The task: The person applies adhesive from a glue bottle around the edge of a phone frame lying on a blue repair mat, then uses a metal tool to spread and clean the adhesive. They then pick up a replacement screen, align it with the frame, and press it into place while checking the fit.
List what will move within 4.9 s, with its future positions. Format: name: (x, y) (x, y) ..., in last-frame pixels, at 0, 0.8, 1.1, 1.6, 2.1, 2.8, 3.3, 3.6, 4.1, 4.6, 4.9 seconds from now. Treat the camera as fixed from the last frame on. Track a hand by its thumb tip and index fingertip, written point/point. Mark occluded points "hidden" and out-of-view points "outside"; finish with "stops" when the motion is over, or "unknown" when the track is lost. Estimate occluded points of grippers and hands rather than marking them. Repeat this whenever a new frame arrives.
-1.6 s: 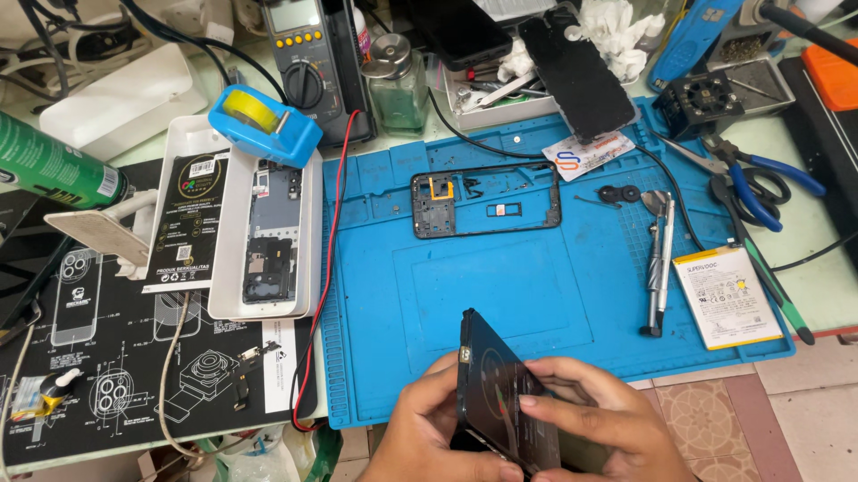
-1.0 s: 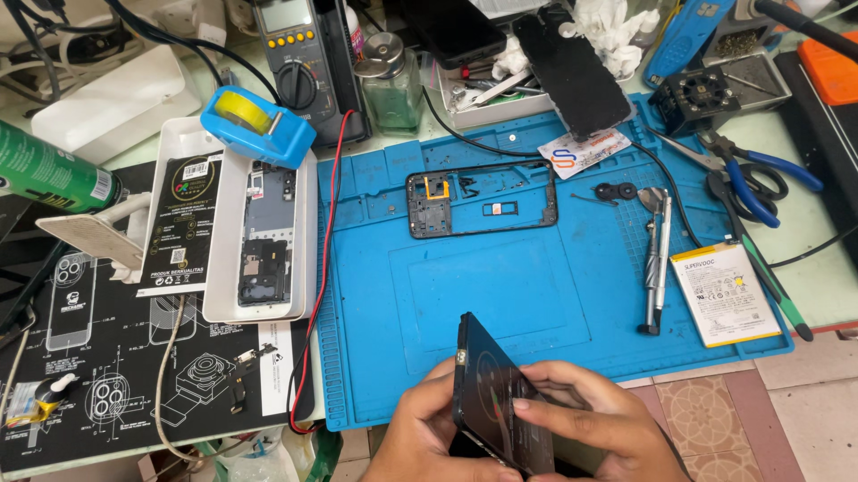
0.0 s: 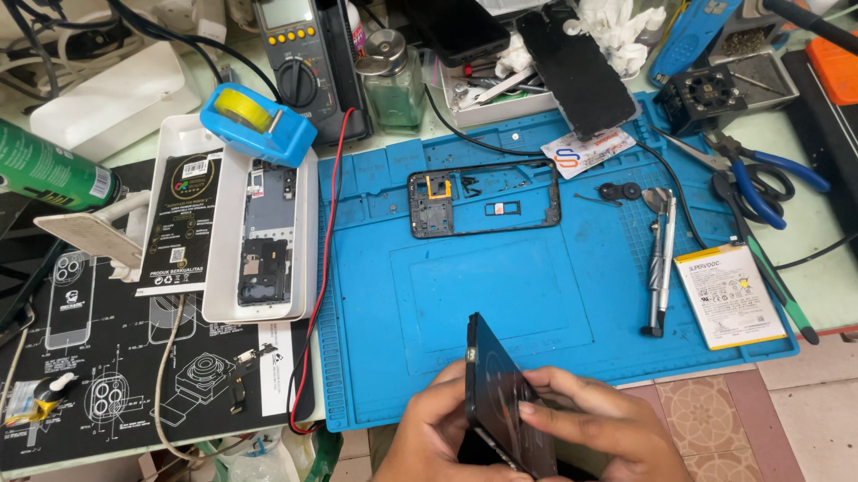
phone frame with black replacement screen: (507, 406) (500, 366) (457, 335) (423, 317) (442, 331) (479, 368) (484, 373) (482, 373) (471, 364) stops
left hand: (517, 480)/(515, 378) (522, 438)/(505, 351) (469, 372)/(450, 304) (427, 337)/(419, 292) (456, 349)/(428, 294) (498, 403)/(453, 306) (507, 416)/(464, 308) (501, 413)/(458, 308) (482, 406)/(457, 301) (479, 415)/(436, 300) (478, 414)/(441, 302)
right hand: (554, 480)/(527, 412) (537, 456)/(518, 374) (506, 450)/(503, 345) (493, 385)/(505, 360) (486, 390)/(478, 343) (485, 351)/(453, 306) (491, 356)/(461, 308) (491, 357)/(460, 308) (479, 350)/(454, 299) (476, 350)/(448, 306) (479, 356)/(450, 308)

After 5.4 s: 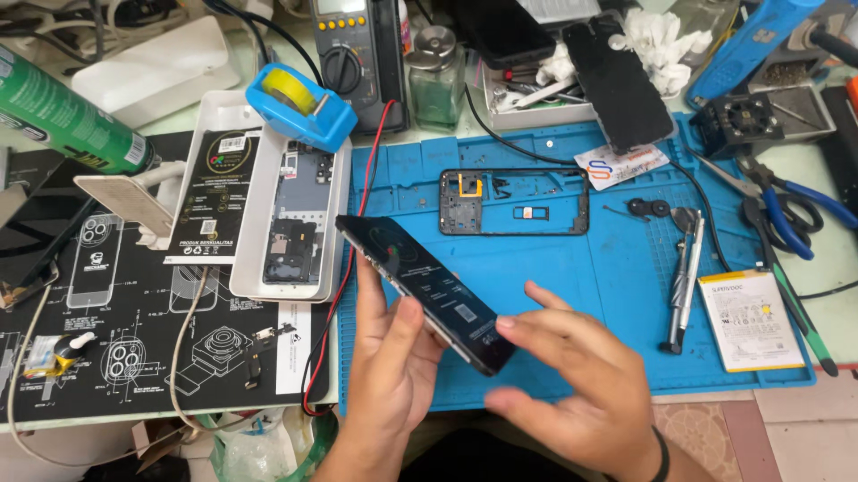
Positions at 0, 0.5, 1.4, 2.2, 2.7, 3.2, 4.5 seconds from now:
phone frame with black replacement screen: (428, 291) (437, 293) (440, 309) (478, 331) (497, 355) (492, 356) (480, 326)
left hand: (411, 305)/(374, 242) (417, 305)/(385, 238) (450, 329)/(411, 265) (462, 349)/(458, 320) (477, 372)/(468, 337) (476, 369)/(463, 337) (464, 354)/(446, 298)
right hand: (491, 395)/(508, 321) (507, 368)/(514, 330) (485, 362)/(518, 330) (507, 362)/(533, 329) (514, 370)/(545, 344) (510, 369)/(542, 345) (496, 350)/(527, 326)

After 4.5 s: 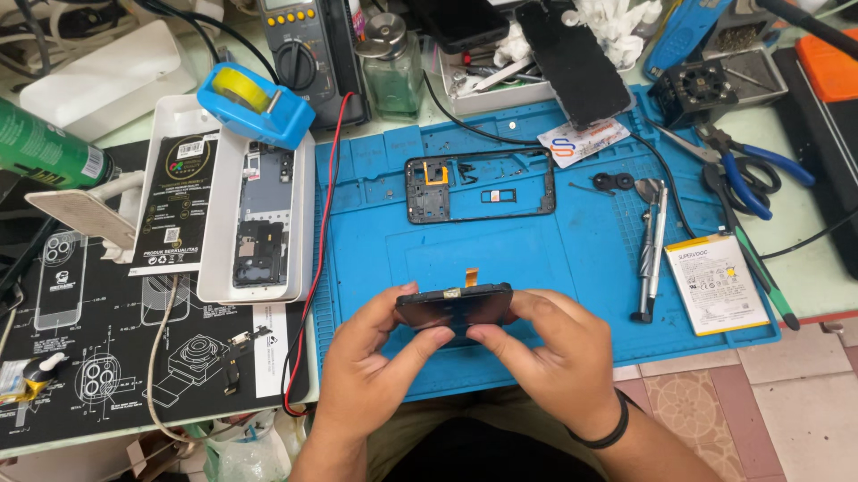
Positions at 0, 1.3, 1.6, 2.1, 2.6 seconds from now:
phone frame with black replacement screen: (456, 311) (452, 290) (424, 287) (471, 299) (475, 301)
left hand: (442, 340)/(420, 287) (431, 320)/(377, 259) (438, 325)/(431, 284) (478, 355)/(476, 311) (491, 368)/(488, 319)
right hand: (473, 333)/(501, 306) (488, 346)/(507, 332) (443, 383)/(455, 341) (465, 323)/(491, 323) (480, 333)/(500, 317)

